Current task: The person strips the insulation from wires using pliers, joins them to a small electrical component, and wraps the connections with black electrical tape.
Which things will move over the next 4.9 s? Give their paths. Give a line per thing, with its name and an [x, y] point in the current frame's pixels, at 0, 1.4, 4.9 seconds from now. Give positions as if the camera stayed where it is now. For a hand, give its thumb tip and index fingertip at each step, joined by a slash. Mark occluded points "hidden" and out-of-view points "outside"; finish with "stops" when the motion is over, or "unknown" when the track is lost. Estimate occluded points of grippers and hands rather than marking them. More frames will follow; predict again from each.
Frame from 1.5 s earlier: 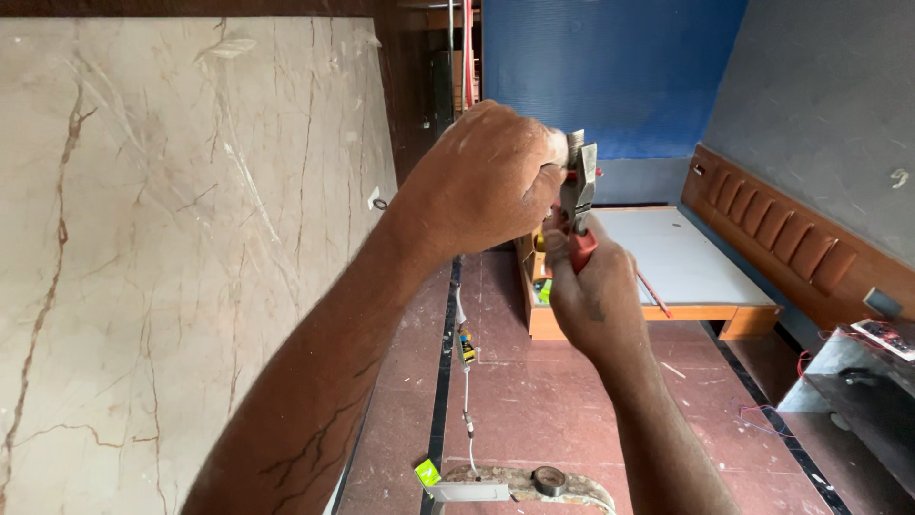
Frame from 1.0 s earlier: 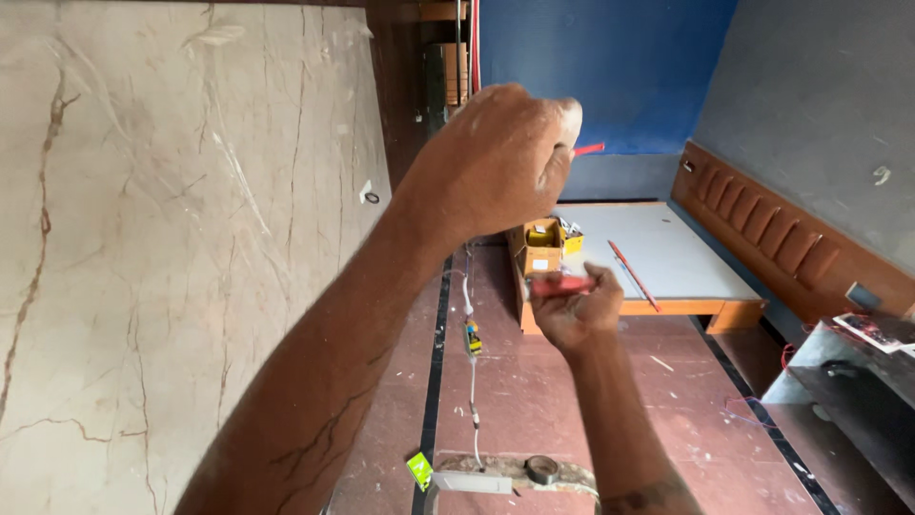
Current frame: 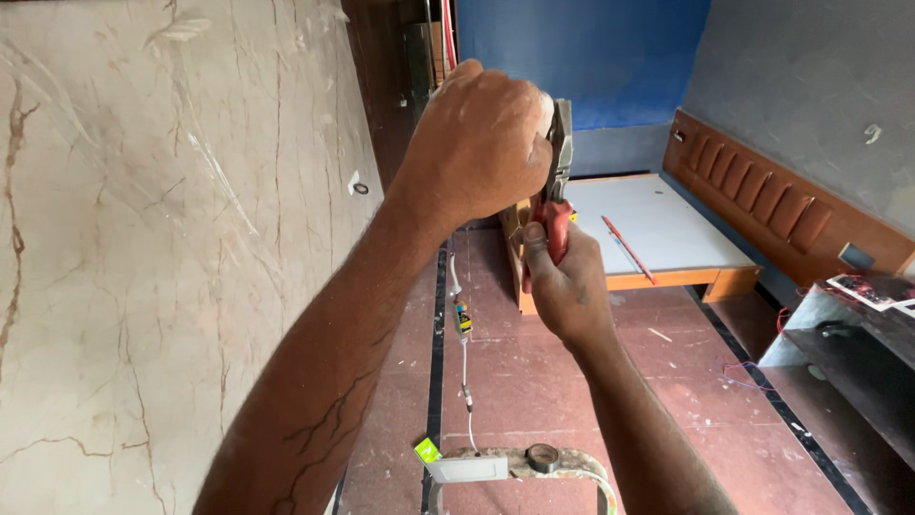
red-handled pliers: [556, 197] [585, 188] [474, 437]
red electrical wire: [549, 136] [577, 136] hidden
left hand: [526, 137]/[512, 148] [576, 144]/[556, 149] unknown
right hand: [529, 225]/[520, 240] [569, 218]/[553, 251] [382, 339]/[387, 317]

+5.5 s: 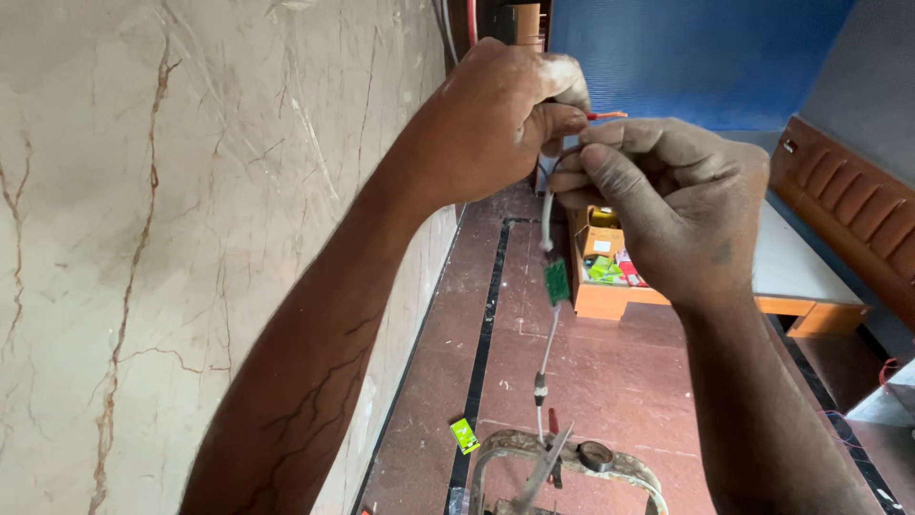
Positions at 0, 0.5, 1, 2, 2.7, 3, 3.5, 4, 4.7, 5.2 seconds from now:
red electrical wire: [592, 116] [623, 116] [598, 130] [589, 166] [598, 179] [592, 168] [613, 167] [606, 163] [622, 171] [616, 165]
small driver circuit board with white leads: [556, 280] [600, 268] [556, 261] [530, 264] [539, 268] [535, 265] [556, 251] [548, 262] stops
square white LED panel light: [545, 468] [566, 429] [534, 453] [517, 437] [505, 442] [514, 429] [508, 398] [513, 414] [505, 406] [517, 420]
left hand: [588, 113]/[579, 108] [616, 117]/[602, 126] [596, 163]/[595, 118] [589, 162]/[578, 148] [589, 171]/[598, 154] [587, 175]/[585, 137] [589, 169]/[600, 146] [601, 171]/[598, 149] [600, 168]/[615, 151] [614, 164]/[613, 153]
right hand: [599, 148]/[589, 135] [637, 119]/[650, 117] [630, 117]/[636, 118] [604, 160]/[606, 157] [621, 192]/[615, 211] [588, 197]/[619, 165] [635, 175]/[636, 220] [615, 177]/[657, 156] [626, 169]/[639, 168] [623, 173]/[655, 162]

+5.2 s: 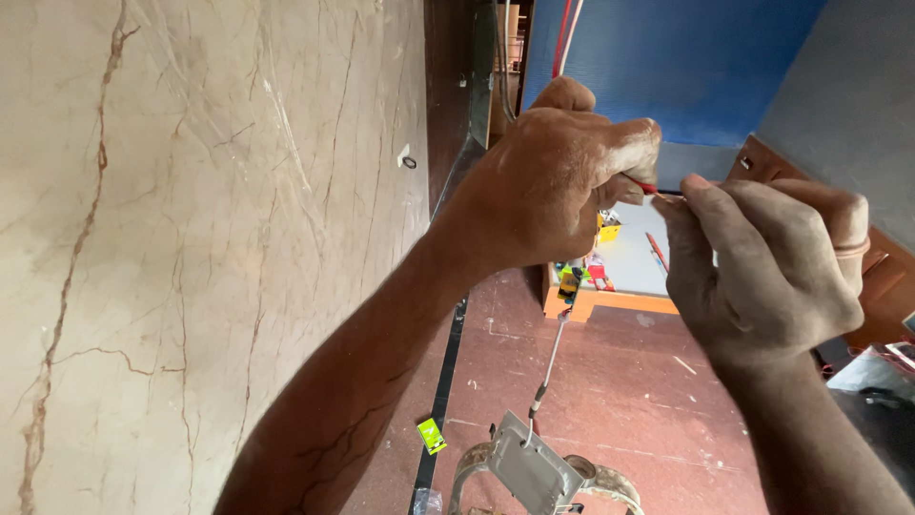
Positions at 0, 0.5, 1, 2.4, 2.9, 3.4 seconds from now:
red electrical wire: [646, 187] [636, 193] [644, 196] [598, 260] [592, 278] [614, 302]
small driver circuit board with white leads: [568, 286] [557, 288] [564, 288] [566, 382] [567, 401] [588, 445]
square white LED panel light: [533, 466] [521, 458] [517, 460] [528, 482] [541, 497] outside
left hand: [643, 186]/[646, 175] [601, 191]/[640, 164] [608, 190]/[651, 169] [600, 287]/[598, 214] [579, 291]/[584, 250] [614, 360]/[609, 312]
right hand: [654, 198]/[690, 188] [650, 229]/[652, 226] [682, 198]/[666, 220] [598, 287]/[618, 272] [603, 324]/[611, 297] [637, 347]/[612, 279]

